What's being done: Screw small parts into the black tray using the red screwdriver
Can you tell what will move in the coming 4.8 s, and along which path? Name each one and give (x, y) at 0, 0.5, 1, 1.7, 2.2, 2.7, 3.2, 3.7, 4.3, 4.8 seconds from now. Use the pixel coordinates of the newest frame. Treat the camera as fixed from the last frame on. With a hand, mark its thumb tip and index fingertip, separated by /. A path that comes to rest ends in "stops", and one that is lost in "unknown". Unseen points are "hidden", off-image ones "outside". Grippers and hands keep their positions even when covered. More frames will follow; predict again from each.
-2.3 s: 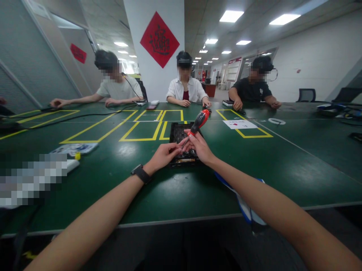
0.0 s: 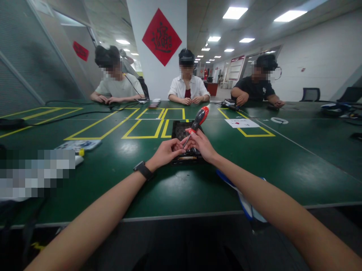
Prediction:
right hand: (191, 133)/(187, 131) (191, 133)/(187, 131) (192, 133)/(188, 131) (193, 132)/(190, 131) (192, 134)/(194, 131) (193, 133)/(189, 131) (191, 134)/(192, 132) (192, 134)/(192, 131) (192, 133)/(190, 131) (192, 133)/(189, 130)

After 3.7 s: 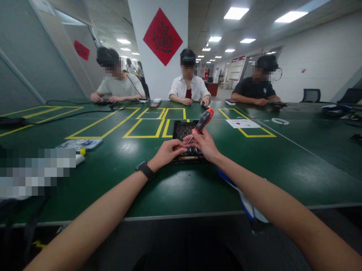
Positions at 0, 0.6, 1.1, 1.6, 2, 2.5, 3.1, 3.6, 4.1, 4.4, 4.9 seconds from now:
red and black screwdriver: (200, 126) (197, 125) (200, 126) (200, 126) (198, 124) (199, 125) (200, 125) (202, 124) (205, 126) (209, 127) (202, 131)
left hand: (187, 150)/(186, 149) (186, 149)/(187, 151) (188, 151)/(185, 151) (188, 151)/(186, 150) (187, 150)/(187, 151) (188, 151)/(186, 151) (189, 152)/(185, 150) (188, 151)/(187, 150) (184, 144)/(188, 144) (182, 142)/(186, 141) (182, 142)/(186, 144)
right hand: (194, 133)/(194, 131) (195, 132)/(192, 130) (195, 133)/(191, 129) (193, 133)/(194, 132) (195, 132)/(192, 130) (194, 132)/(193, 129) (195, 132)/(194, 130) (196, 132)/(195, 130) (202, 126)/(201, 128) (206, 129)/(207, 124) (200, 137)/(200, 129)

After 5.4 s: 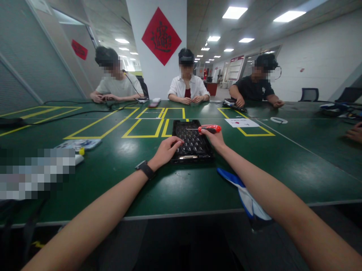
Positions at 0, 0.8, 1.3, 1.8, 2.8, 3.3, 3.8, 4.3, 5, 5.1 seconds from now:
red and black screwdriver: (205, 129) (211, 129) (211, 127) (213, 127) (217, 127) (216, 126) (217, 126) (216, 127) (206, 121) (206, 121)
left hand: (181, 141)/(184, 143) (181, 143)/(181, 143) (182, 145)/(182, 146) (183, 146)/(184, 146) (185, 145)/(192, 150) (185, 145)/(192, 151) (190, 143)/(193, 145) (200, 151)/(196, 148) (197, 148)/(196, 147) (196, 147)/(197, 147)
right hand: (203, 130)/(202, 127) (209, 126)/(212, 132) (207, 126)/(211, 130) unknown

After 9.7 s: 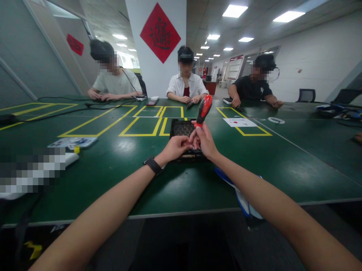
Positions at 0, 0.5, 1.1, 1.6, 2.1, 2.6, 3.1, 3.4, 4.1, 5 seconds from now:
red and black screwdriver: (200, 120) (201, 120) (200, 119) (202, 120) (202, 119) (199, 119) (208, 122) (209, 124) (206, 127) (216, 126)
left hand: (193, 147)/(192, 147) (195, 149)/(193, 148) (194, 149)/(192, 147) (191, 148)/(194, 145) (195, 149)/(193, 146) (193, 149)/(194, 147) (190, 143)/(193, 141) (186, 137)/(186, 135) (185, 135)/(180, 135) (190, 141)/(190, 139)
right hand: (198, 128)/(193, 123) (198, 127)/(193, 123) (198, 127)/(193, 124) (200, 125)/(194, 123) (199, 126)/(195, 123) (199, 127)/(193, 124) (202, 124)/(198, 124) (205, 124)/(202, 125) (203, 127)/(201, 129) (215, 120)/(209, 125)

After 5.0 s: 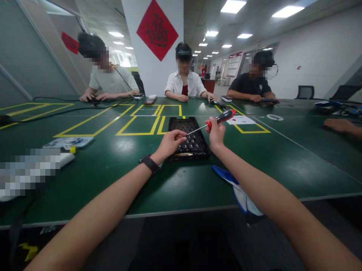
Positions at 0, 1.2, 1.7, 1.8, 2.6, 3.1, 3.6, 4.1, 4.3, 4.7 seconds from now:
red and black screwdriver: (213, 123) (205, 117) (208, 117) (208, 118) (206, 121) (204, 122) (206, 120) (201, 118) stops
left hand: (187, 139)/(187, 136) (188, 143)/(189, 140) (191, 141)/(192, 139) (190, 138)/(191, 139) (189, 135)/(191, 149) (190, 137)/(191, 150) (195, 147)/(191, 146) stops
right hand: (212, 117)/(206, 123) (200, 118)/(197, 120) (203, 118)/(198, 123) (203, 118)/(199, 124) (202, 119)/(199, 127) (201, 119)/(197, 128) (202, 119)/(198, 126) (197, 123)/(192, 122) (198, 123)/(193, 124) (196, 124)/(192, 125)

